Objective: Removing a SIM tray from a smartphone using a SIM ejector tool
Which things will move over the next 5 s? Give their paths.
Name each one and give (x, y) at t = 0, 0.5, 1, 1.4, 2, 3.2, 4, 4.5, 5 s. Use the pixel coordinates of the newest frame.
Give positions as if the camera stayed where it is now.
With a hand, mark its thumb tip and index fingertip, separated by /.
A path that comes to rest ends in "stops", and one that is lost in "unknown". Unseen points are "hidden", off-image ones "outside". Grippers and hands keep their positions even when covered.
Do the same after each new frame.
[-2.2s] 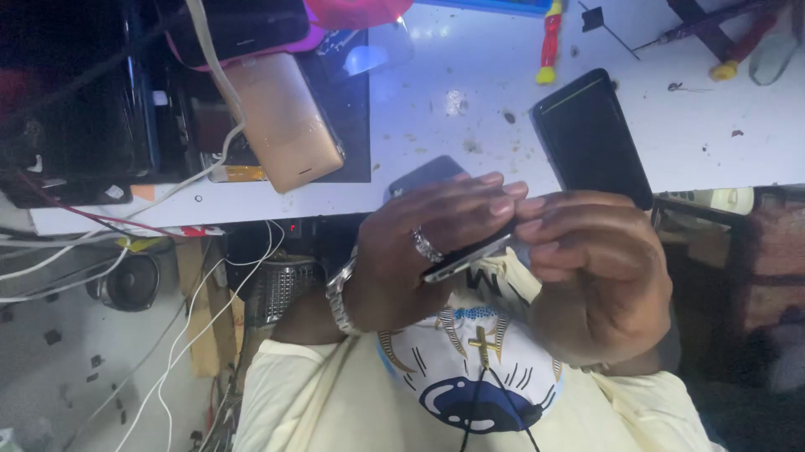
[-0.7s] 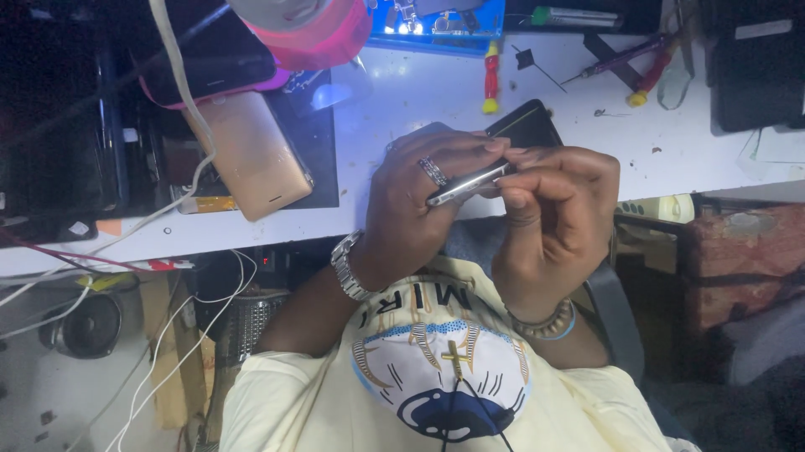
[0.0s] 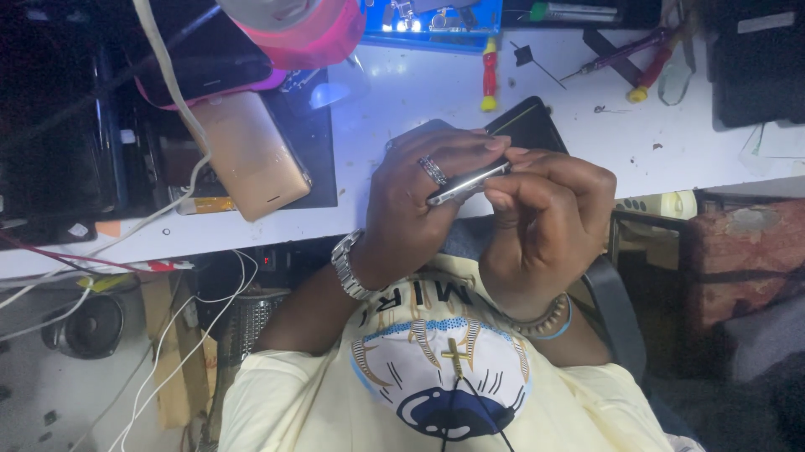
silver-edged smartphone: (468, 182) (468, 184) (468, 186) (469, 184) (468, 185) (383, 187) (406, 190) (410, 196) (412, 195)
long thin needle tool: (611, 110) (611, 110) (611, 110) (611, 110) (611, 110) (611, 110) (527, 158) (454, 199) (439, 198)
left hand: (484, 170)/(502, 148) (490, 176)/(503, 149) (488, 178)/(504, 151) (491, 180)/(503, 152) (488, 178)/(504, 153) (414, 172)/(412, 149) (435, 181)/(436, 160) (433, 185)/(437, 164) (418, 185)/(438, 161)
right hand: (504, 189)/(497, 178) (517, 184)/(506, 185) (501, 192)/(494, 190) (513, 187)/(502, 182) (515, 184)/(506, 183) (445, 165)/(436, 133) (570, 71)/(581, 67) (476, 201)/(499, 188) (466, 191)/(485, 187)

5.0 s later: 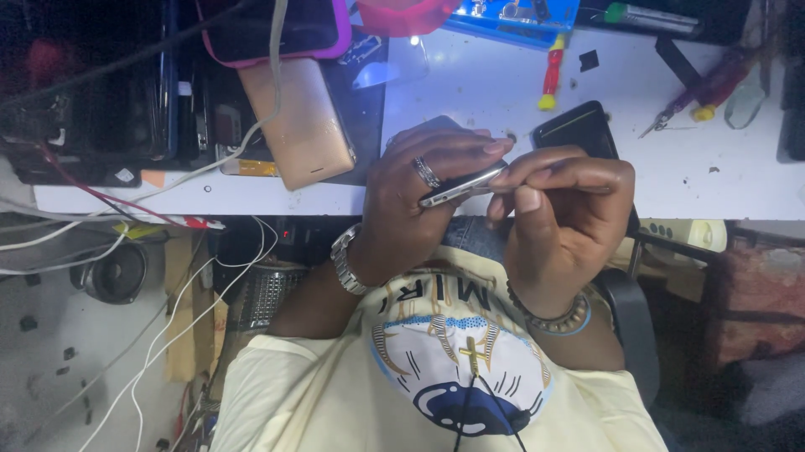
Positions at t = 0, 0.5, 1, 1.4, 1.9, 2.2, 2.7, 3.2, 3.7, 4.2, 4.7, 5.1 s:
long thin needle tool: (501, 188) (505, 190) (500, 195) (500, 198) (500, 201) (496, 202) (497, 203) (502, 202) (498, 204) (499, 207) (497, 209) (508, 210)
left hand: (468, 175)/(499, 152) (486, 180)/(501, 155) (480, 180)/(504, 162) (468, 186)/(505, 165) (476, 186)/(505, 168) (475, 183)/(501, 167) (472, 187)/(501, 171) (471, 191)/(502, 173) (464, 191)/(498, 175) (472, 193)/(498, 175) (469, 191)/(502, 178) (477, 194)/(504, 178)
right hand: (531, 185)/(549, 184) (540, 186)/(554, 181) (536, 196)/(550, 192) (530, 196)/(548, 196) (535, 199)/(555, 198) (526, 201)/(546, 199) (529, 201)/(550, 201) (535, 202)/(555, 200) (532, 204)/(548, 197) (533, 209)/(552, 211) (526, 212)/(549, 209) (541, 211)/(562, 214)

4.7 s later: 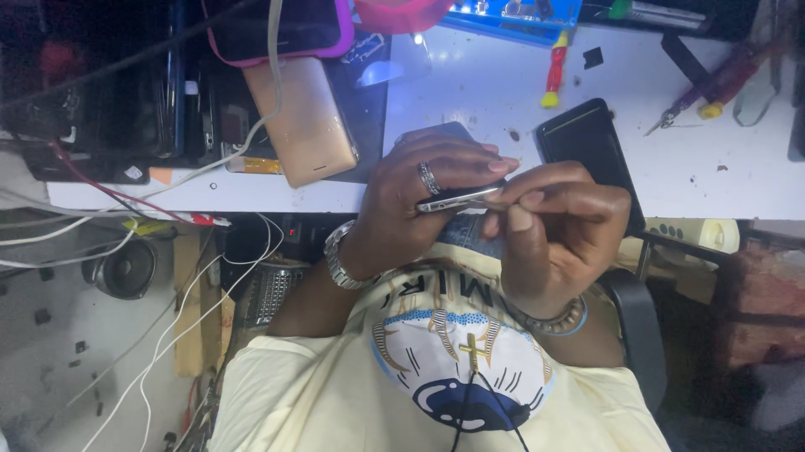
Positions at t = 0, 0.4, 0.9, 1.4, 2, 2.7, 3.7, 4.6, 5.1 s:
silver-edged smartphone: (462, 197) (464, 198) (462, 198) (465, 199) (427, 199) (444, 231) (452, 228) (461, 228) (460, 228)
long thin needle tool: (496, 206) (506, 207) (500, 208) (502, 210) (531, 246) (489, 271) (493, 277) (489, 275) (496, 278)
left hand: (470, 188)/(503, 176) (478, 191)/(504, 175) (467, 191)/(503, 174) (468, 195)/(505, 176) (459, 193)/(435, 128) (464, 211)/(454, 177) (470, 212)/(463, 172) (494, 226)/(477, 176) (501, 240)/(476, 173)
right hand: (525, 209)/(548, 206) (540, 208)/(561, 211) (531, 204)/(550, 202) (534, 209)/(553, 207) (527, 272)/(544, 257) (495, 278)/(511, 273) (497, 302)/(494, 289) (486, 276)/(485, 298) (484, 268)/(485, 286)

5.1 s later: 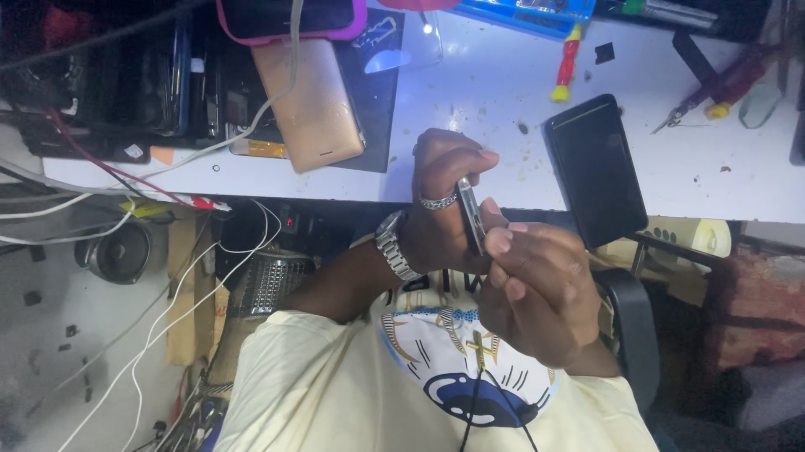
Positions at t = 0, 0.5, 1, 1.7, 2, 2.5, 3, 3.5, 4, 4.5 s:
left hand: (512, 229)/(489, 161) (500, 212)/(494, 159) (499, 216)/(485, 153) (503, 226)/(488, 157) (498, 217)/(484, 153) (504, 233)/(490, 162) (499, 226)/(489, 160) (495, 215)/(488, 157) (489, 213)/(485, 157) (501, 201)/(491, 158)
right hand: (493, 258)/(495, 274) (498, 253)/(498, 275) (486, 261)/(491, 285) (485, 258)/(496, 278) (488, 261)/(496, 280) (491, 263)/(491, 276) (492, 270)/(500, 279) (491, 262)/(501, 288) (486, 265)/(495, 291) (552, 269)/(582, 279)

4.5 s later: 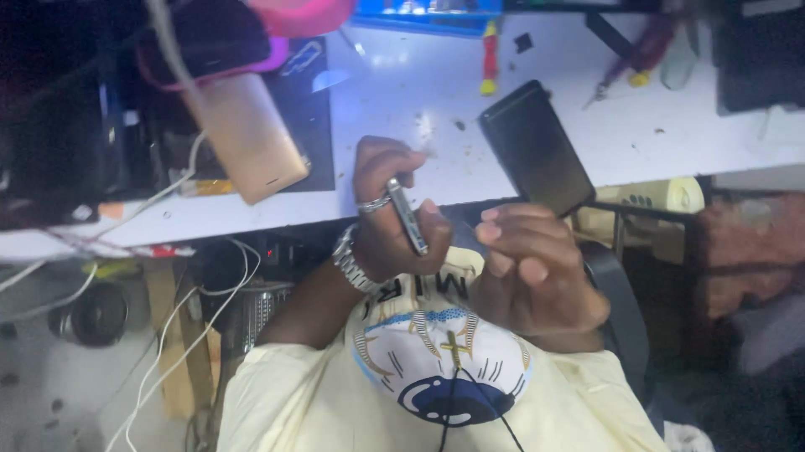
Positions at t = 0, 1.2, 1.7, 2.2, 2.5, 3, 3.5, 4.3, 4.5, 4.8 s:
silver-edged smartphone: (406, 216) (466, 280) (444, 290) (476, 344) (455, 229) (400, 217) (400, 218) (382, 220) stops
long thin needle tool: hidden (589, 73) (591, 116) (612, 194) (630, 260) (462, 237) (449, 242) hidden hidden hidden
left hand: (440, 199)/(421, 160) (478, 266)/(515, 219) outside/(582, 425) (495, 358)/(537, 302) (493, 215)/(464, 159) (402, 191)/(383, 165) (403, 192)/(385, 163) (400, 195)/(380, 166) (403, 190)/(378, 161) (403, 191)/(380, 159)
right hand: (492, 256)/(510, 261) (606, 99)/(598, 82) (604, 123)/(601, 128) (620, 162)/(608, 157) (586, 229)/(623, 240) (453, 238)/(467, 237) (442, 247)/(457, 251) (420, 260)/(421, 280) (421, 251)/(425, 269) (430, 260)/(436, 281)

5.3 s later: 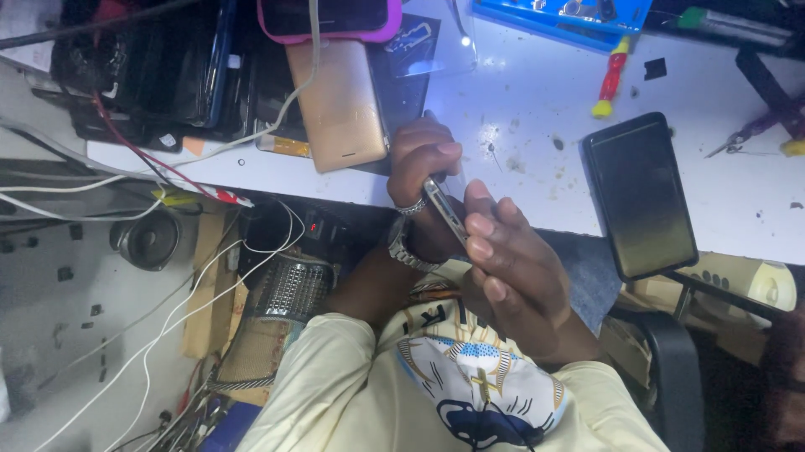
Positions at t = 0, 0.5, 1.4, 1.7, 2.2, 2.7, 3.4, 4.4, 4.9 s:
silver-edged smartphone: (447, 211) (445, 211) (469, 245) (499, 215) (503, 243) (509, 232) (518, 227) (511, 223) (492, 236)
long thin needle tool: hidden hidden (624, 358) (618, 407) hidden hidden (645, 225) (650, 279) (622, 233)
left hand: (478, 191)/(455, 151) (473, 188)/(454, 149) (496, 205)/(479, 198) (463, 259)/(446, 278) (527, 179)/(495, 190) (520, 204)/(518, 173) (547, 215)/(547, 172) (519, 214)/(544, 170) (511, 220)/(520, 181)
right hand: (483, 258)/(490, 280) (483, 256)/(493, 280) (591, 354)/(634, 343) (670, 390)/(655, 395) (582, 330)/(558, 285) (538, 304)/(565, 293) (631, 223)/(649, 226) (648, 280)/(680, 278) (602, 231)/(630, 215)

